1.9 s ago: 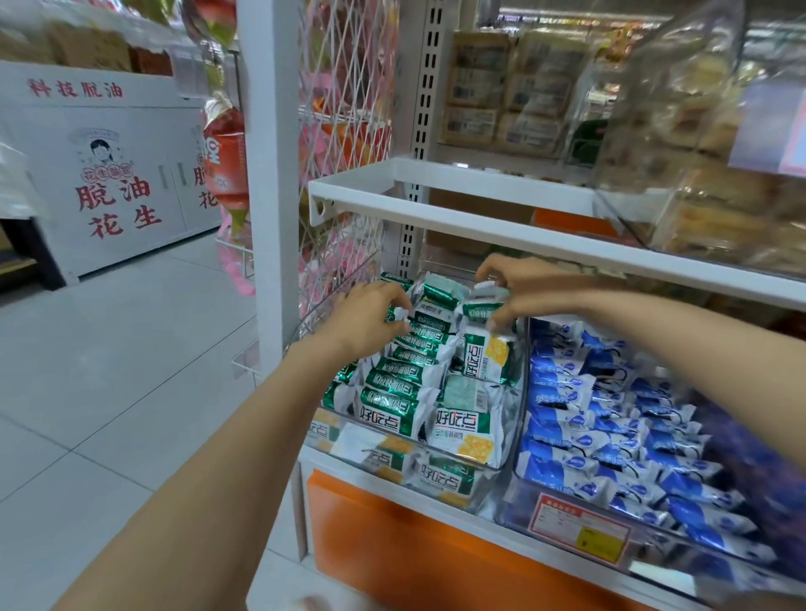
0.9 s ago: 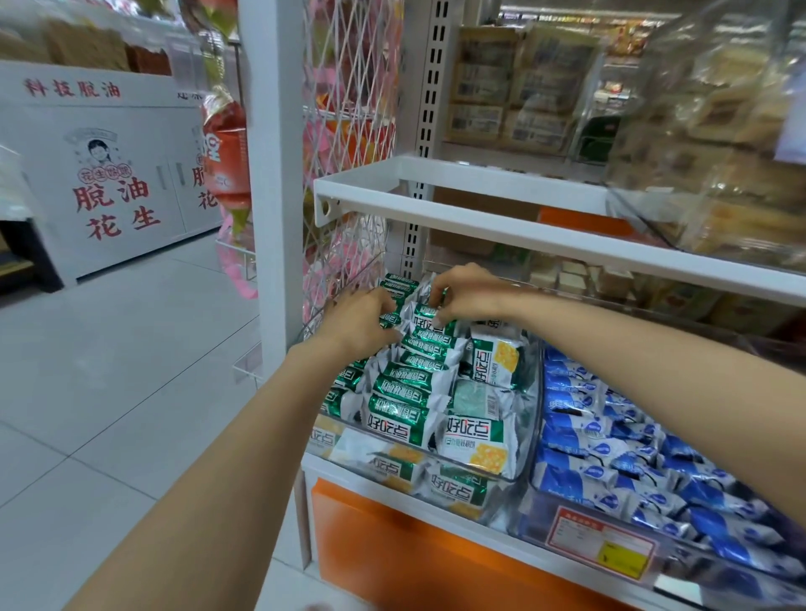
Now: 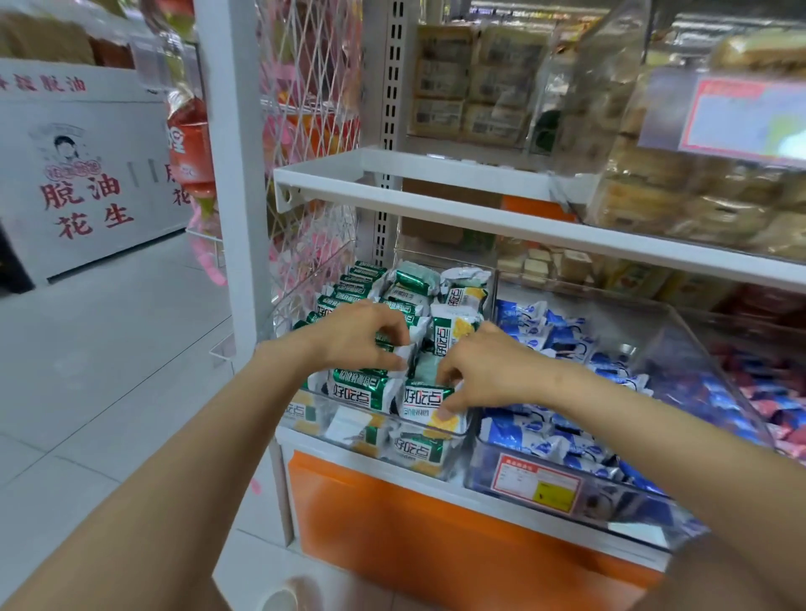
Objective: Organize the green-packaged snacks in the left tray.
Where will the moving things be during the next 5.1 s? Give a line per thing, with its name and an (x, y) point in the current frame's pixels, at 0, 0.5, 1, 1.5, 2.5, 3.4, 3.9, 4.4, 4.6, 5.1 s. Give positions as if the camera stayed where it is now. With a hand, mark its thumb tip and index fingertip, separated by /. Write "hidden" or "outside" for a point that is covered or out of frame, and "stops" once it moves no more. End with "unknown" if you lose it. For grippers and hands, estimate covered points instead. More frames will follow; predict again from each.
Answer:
green and white cracker packet: (427, 369) (427, 369) (431, 374) (430, 367) (469, 319) (435, 375) (433, 385) stops
left hand: (407, 363)/(407, 345) (423, 406)/(433, 386) (417, 393)/(425, 370) (399, 353)/(405, 342) (465, 326)/(448, 323) (415, 351)/(417, 332) (424, 377)/(422, 363) (423, 369)/(423, 372) (422, 367)/(424, 371) (441, 354)/(439, 322)
right hand: (428, 412)/(440, 385) (441, 422)/(447, 402) (428, 381)/(425, 360) (438, 368)/(438, 355) (492, 284)/(495, 279) (426, 382)/(419, 352) (433, 399)/(427, 376) (451, 327)/(464, 308) (456, 335)/(468, 314) (467, 347)/(484, 335)

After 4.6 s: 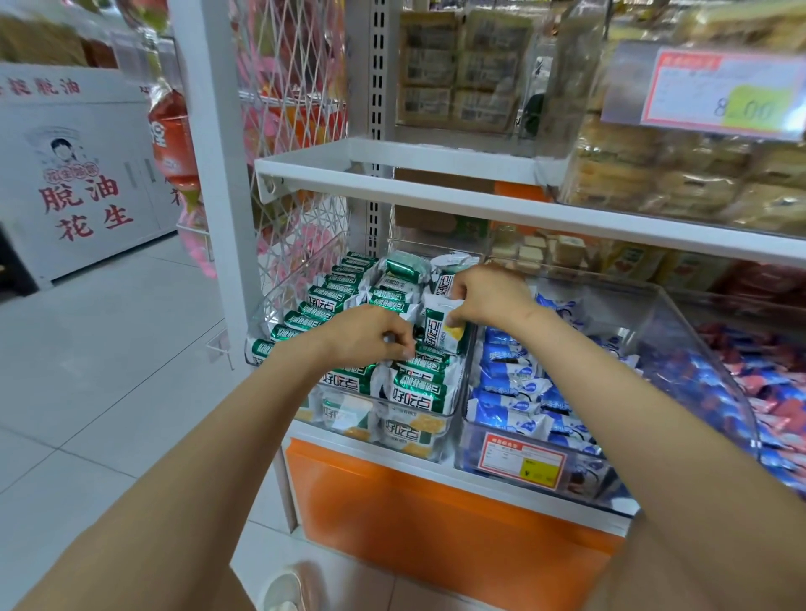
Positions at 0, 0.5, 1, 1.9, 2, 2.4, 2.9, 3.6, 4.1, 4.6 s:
green and white cracker packet: (442, 324) (437, 324) (429, 335) (424, 352) stops
green and white cracker packet: (447, 278) (447, 278) (447, 278) (447, 278) (449, 278) (437, 239) (427, 279) (439, 319) (431, 340) (429, 337)
left hand: (410, 351)/(412, 355) (428, 338)/(426, 307) (429, 342)/(430, 313) (430, 341)/(431, 339) (428, 329)/(429, 328) (415, 270)/(411, 281) (426, 264)/(419, 269) (438, 326)/(443, 300) (433, 341)/(437, 331) (405, 291)/(406, 289)
right hand: (444, 320)/(456, 299) (453, 330)/(469, 318) (463, 298)/(460, 295) (464, 262)/(462, 244) (462, 268)/(461, 260) (481, 246)/(481, 239) (460, 305)/(465, 299) (488, 284)/(477, 284) (477, 294)/(466, 295) (443, 280)/(452, 266)

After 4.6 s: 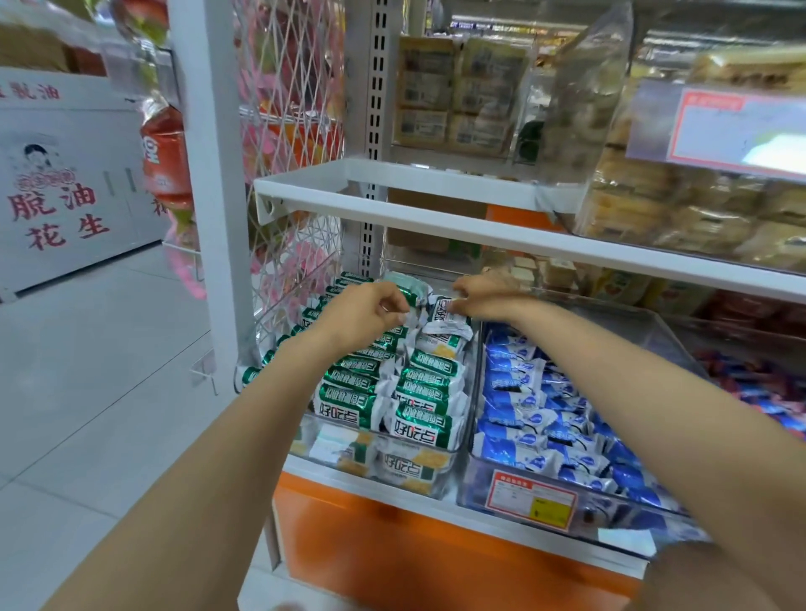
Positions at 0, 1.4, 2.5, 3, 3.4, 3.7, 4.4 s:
green and white cracker packet: (445, 311) (438, 322) (442, 334) (440, 332) (443, 342) stops
left hand: (405, 316)/(406, 313) (422, 319)/(413, 297) (421, 340)/(423, 340) (420, 341)/(422, 340) (423, 332)/(428, 319) (423, 333)/(428, 324) (421, 325)/(427, 324)
right hand: (442, 303)/(449, 289) (446, 332)/(449, 305) (441, 319)/(435, 312) (438, 343)/(427, 315) (455, 339)/(431, 335) (449, 305)/(437, 290) (437, 304)/(435, 292)

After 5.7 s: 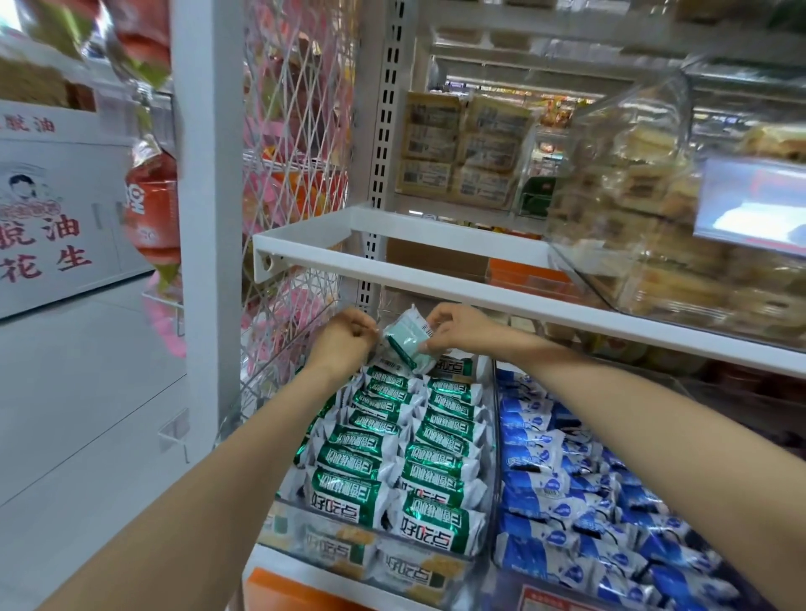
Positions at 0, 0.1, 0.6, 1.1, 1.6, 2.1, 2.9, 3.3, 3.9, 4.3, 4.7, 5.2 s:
green and white cracker packet: (408, 338) (413, 336) (420, 337) (434, 339) (453, 358) (447, 369) stops
green and white cracker packet: hidden hidden hidden hidden (395, 363) (395, 363) (392, 330) (399, 345) (454, 327) (485, 337) (490, 340) (495, 334)
green and white cracker packet: hidden hidden hidden hidden hidden hidden (393, 368) (393, 368) (393, 368) (396, 365) (395, 365) (402, 343)
left hand: (377, 326)/(377, 329) (394, 326)/(380, 321) (405, 329)/(412, 338) (423, 343)/(415, 333) (374, 322)/(380, 335) (368, 333)/(370, 340) (358, 325)/(361, 330) (395, 343)/(384, 331) (380, 321)/(383, 322) (401, 358)/(397, 347) (389, 368)/(390, 356) (403, 345)/(416, 323)
right hand: (413, 350)/(422, 334) (419, 343)/(427, 332) (432, 350)/(420, 316) (447, 341)/(441, 326) (462, 364)/(461, 350) (453, 379)/(437, 375) (395, 339)/(401, 325) (408, 350)/(403, 328) (457, 334)/(462, 317) (484, 347)/(492, 325) (487, 348)/(490, 327) (492, 342)/(500, 322)

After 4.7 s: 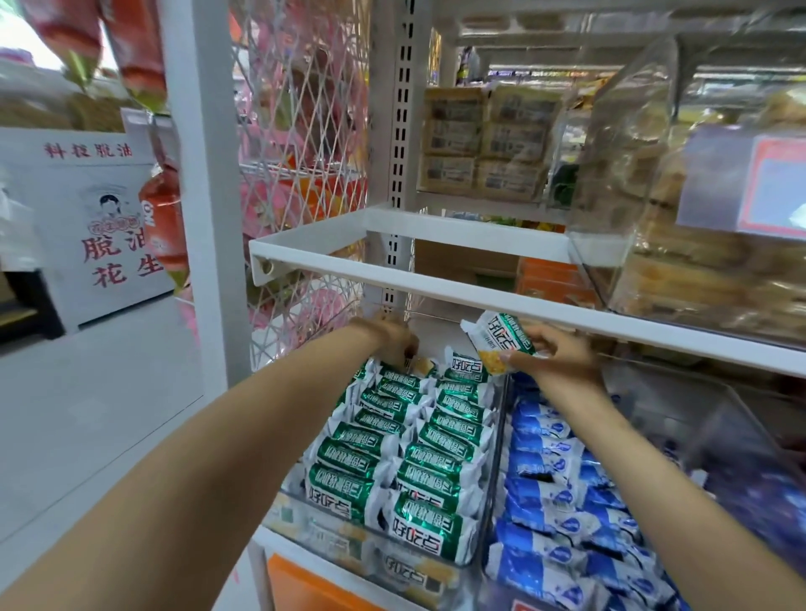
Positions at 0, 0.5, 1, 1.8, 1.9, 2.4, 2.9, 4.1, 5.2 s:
green and white cracker packet: (500, 340) (507, 334) (493, 335) (435, 318) (438, 317) (428, 318) (411, 359) (419, 349) (415, 347)
green and white cracker packet: (413, 364) (416, 343) (408, 367) stops
left hand: (406, 368)/(409, 355) (417, 345)/(432, 323) (412, 369)/(427, 363) (398, 349)/(408, 340) (399, 354)/(411, 350) (389, 346)/(413, 352) (400, 356)/(411, 336) (405, 367)/(414, 349) (330, 386)/(331, 351)
right hand: (500, 349)/(505, 327) (506, 343)/(517, 321) (499, 340)/(499, 324) (442, 327)/(450, 326) (449, 327)/(467, 319) (436, 328)/(448, 316) (427, 355)/(410, 349) (425, 343)/(419, 337) (445, 341)/(449, 347)

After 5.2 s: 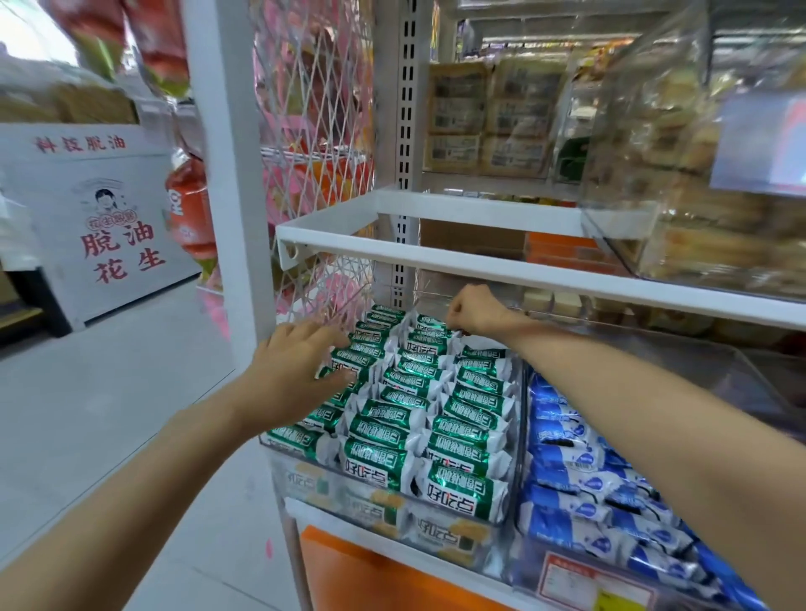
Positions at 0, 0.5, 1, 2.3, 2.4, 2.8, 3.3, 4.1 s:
left hand: (356, 365)/(353, 333) (412, 484)/(384, 386) (421, 529)/(423, 409) (392, 383)/(371, 342) (406, 376)/(394, 326) (456, 355)/(457, 340) (458, 347)/(457, 343) (461, 339)/(459, 336)
right hand: (459, 319)/(462, 326) (481, 325)/(470, 321) (489, 389)/(480, 376) (528, 394)/(513, 383) (537, 398)/(522, 387) (527, 363)/(514, 351) (500, 351)/(506, 335) (503, 338)/(503, 328)

